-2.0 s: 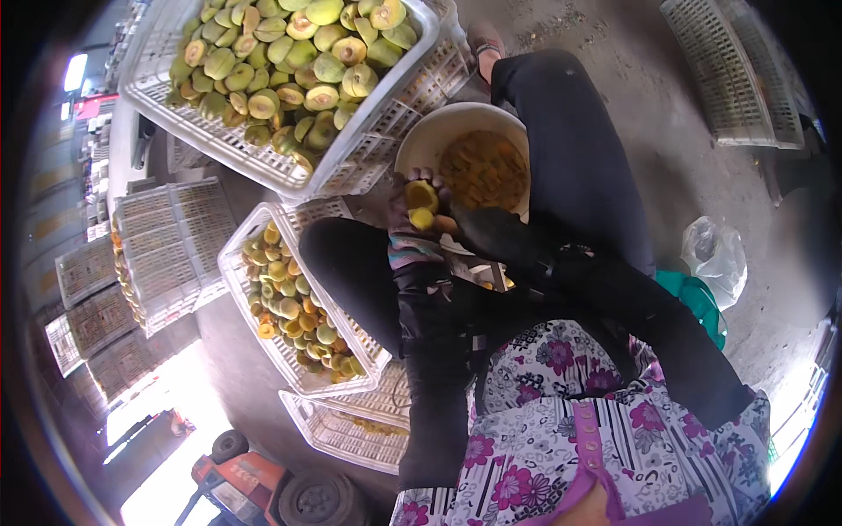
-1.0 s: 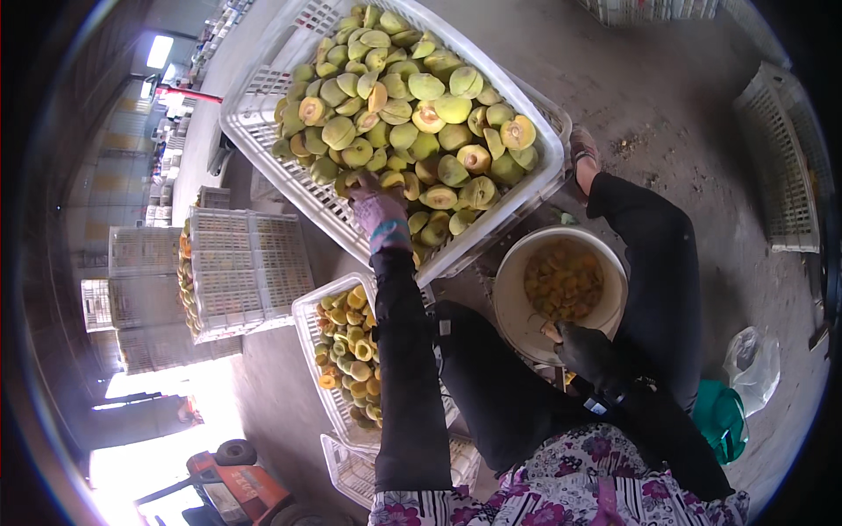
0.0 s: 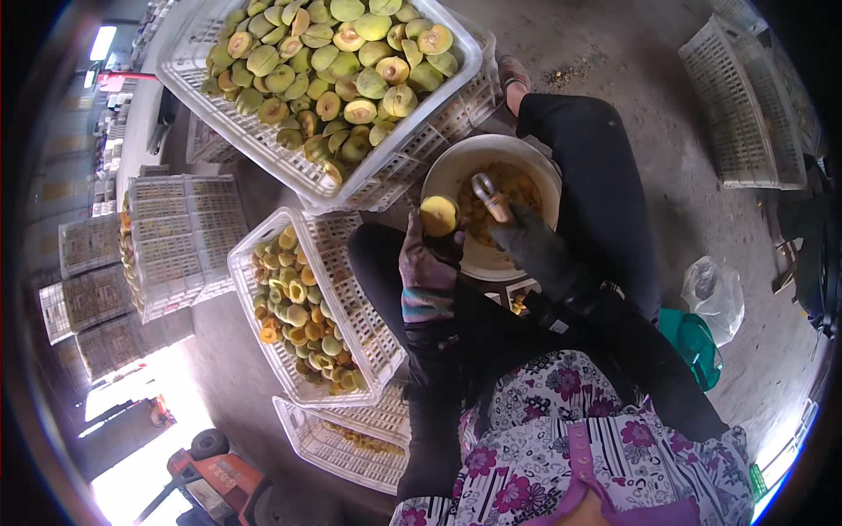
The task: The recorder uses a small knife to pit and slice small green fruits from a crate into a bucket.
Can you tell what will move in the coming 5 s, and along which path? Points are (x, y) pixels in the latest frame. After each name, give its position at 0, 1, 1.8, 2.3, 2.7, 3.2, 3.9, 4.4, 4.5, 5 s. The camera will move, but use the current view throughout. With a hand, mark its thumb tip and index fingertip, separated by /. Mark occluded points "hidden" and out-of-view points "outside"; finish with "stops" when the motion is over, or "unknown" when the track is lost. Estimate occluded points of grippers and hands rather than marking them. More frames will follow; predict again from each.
small wooden-handled pitting knife: (491, 199) (471, 239) (466, 247) (460, 247) (459, 237) (463, 242) (456, 236) (455, 242) (460, 237) (466, 232)
green peach half: (438, 214) (445, 238) (446, 244) (442, 235) (443, 227) (451, 227) (446, 217) (443, 224) (449, 219) (440, 218)
left hand: (414, 216)/(436, 205) (408, 221)/(440, 214) (400, 223)/(440, 218) (407, 218)/(439, 216) (421, 208)/(432, 208) (438, 203)/(445, 206) (430, 194)/(446, 203) (429, 195)/(449, 199) (426, 194)/(449, 202) (415, 203)/(428, 199)
right hand: (494, 227)/(497, 216) (481, 260)/(484, 234) (487, 262)/(489, 250) (475, 268)/(480, 260) (471, 260)/(478, 246) (470, 273)/(477, 263) (466, 256)/(459, 239) (461, 274)/(463, 257) (466, 267)/(464, 247) (483, 242)/(485, 235)

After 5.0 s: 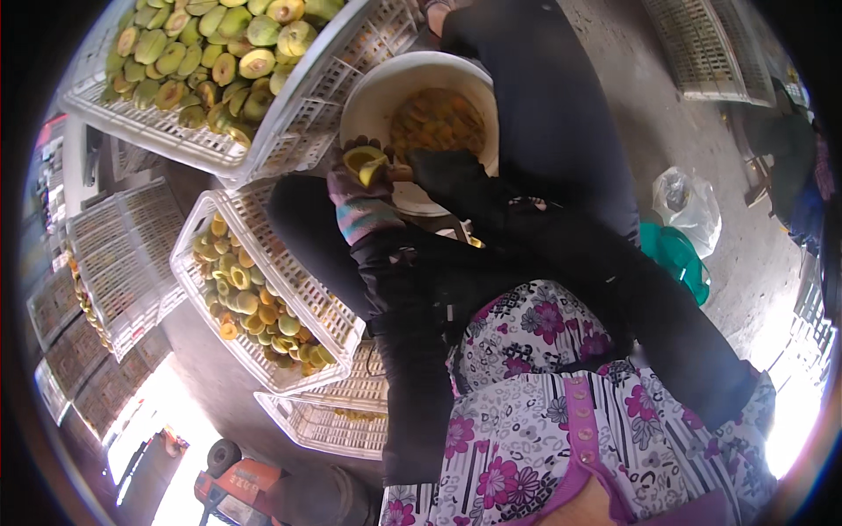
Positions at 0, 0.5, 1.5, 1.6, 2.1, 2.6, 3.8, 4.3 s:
small wooden-handled pitting knife: (396, 171) (423, 140) (422, 149) (422, 149) (418, 149) (422, 143) (399, 179) (395, 183)
green peach half: hidden hidden hidden hidden hidden (210, 83) (376, 177) (371, 170)
left hand: (333, 153)/(348, 145) (220, 280)/(216, 277) (389, 131)/(398, 127) (390, 126)/(401, 124) (392, 143)/(395, 134) (223, 79)/(208, 94) (354, 147)/(361, 139) (338, 135)/(373, 137)
right hand: (418, 179)/(420, 170) (444, 157)/(448, 145) (433, 167)/(432, 143) (433, 167)/(431, 145) (434, 170)/(428, 145) (436, 171)/(434, 134) (427, 196)/(423, 176) (415, 217)/(429, 227)

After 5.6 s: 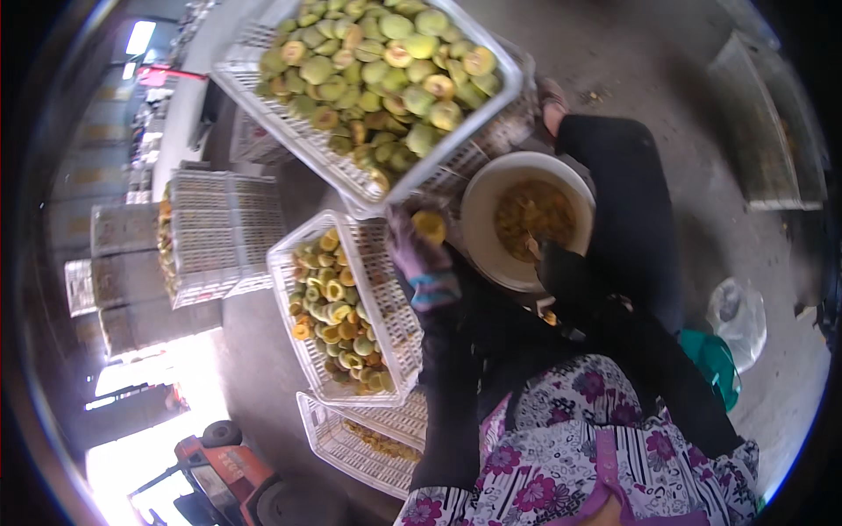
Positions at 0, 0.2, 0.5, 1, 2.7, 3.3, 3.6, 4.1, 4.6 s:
small wooden-handled pitting knife: (533, 245) (521, 257) (508, 262) (512, 263) (498, 261) (500, 259) (493, 267) (492, 268) (506, 260)
green peach half: (429, 226) (318, 275) hidden hidden hidden hidden hidden hidden hidden
green peach half: (324, 118) (324, 118) (324, 118) (353, 131) (475, 239) (482, 239) (477, 251) (478, 249) (489, 242)
left hand: (388, 221)/(403, 209) (325, 253)/(322, 255) (338, 154)/(340, 137) (357, 134)/(348, 124) (483, 236)/(491, 234) (485, 229)/(492, 230) (462, 224)/(484, 231) (434, 224)/(481, 233) (455, 220)/(494, 226)
right hand: (531, 259)/(533, 247) (532, 264)/(535, 258) (523, 279)/(528, 268) (518, 276)/(523, 263) (507, 280)/(516, 276) (495, 281)/(505, 274) (497, 294)/(504, 296) (497, 298)/(498, 296) (512, 286)/(519, 281)

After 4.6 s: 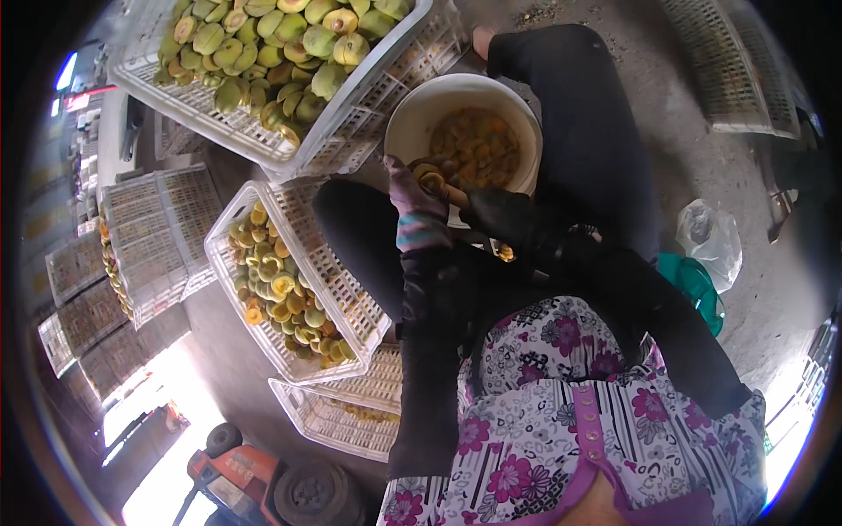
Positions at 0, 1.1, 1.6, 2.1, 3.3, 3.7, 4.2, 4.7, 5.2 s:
small wooden-handled pitting knife: (450, 193) (486, 186) (450, 186) (460, 159) (440, 195) (445, 207) (446, 206) (483, 181) (449, 192)
green peach half: (428, 176) (283, 259) hidden hidden hidden hidden hidden hidden hidden
green peach half: hidden hidden (275, 120) (290, 135) (410, 185) (417, 184) (428, 191) (300, 243) hidden
left hand: (387, 157)/(431, 158) (261, 251)/(270, 240) (289, 137)/(286, 124) (281, 124)/(287, 120) (416, 164)/(421, 163) (413, 159)/(425, 165) (391, 158)/(421, 167) (301, 235)/(295, 228) (270, 106)/(263, 99)
right hand: (461, 222)/(468, 214) (487, 191)/(483, 175) (468, 195)/(467, 175) (475, 187)/(476, 160) (458, 211)/(463, 206) (445, 234)/(450, 238) (447, 240)/(454, 223) (484, 198)/(486, 187) (466, 207)/(468, 193)

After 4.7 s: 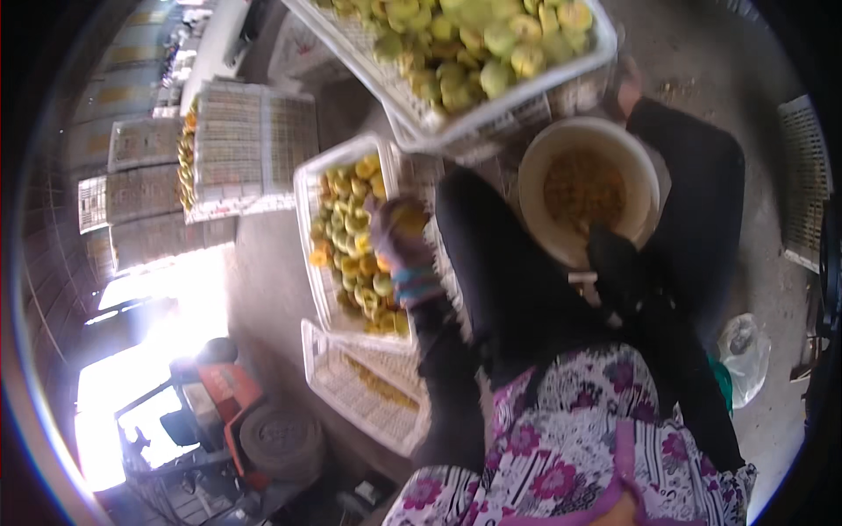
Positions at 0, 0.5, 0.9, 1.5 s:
small wooden-handled pitting knife: (584, 227) (555, 227) (564, 235) (553, 219)
green peach half: hidden hidden (422, 82) (534, 207)
left hand: (413, 212)/(411, 204) (426, 85)/(420, 74) (446, 82)/(438, 82) (516, 181)/(542, 184)
right hand: (581, 243)/(584, 234) (565, 245)/(570, 233) (568, 254)/(573, 239) (558, 240)/(564, 223)

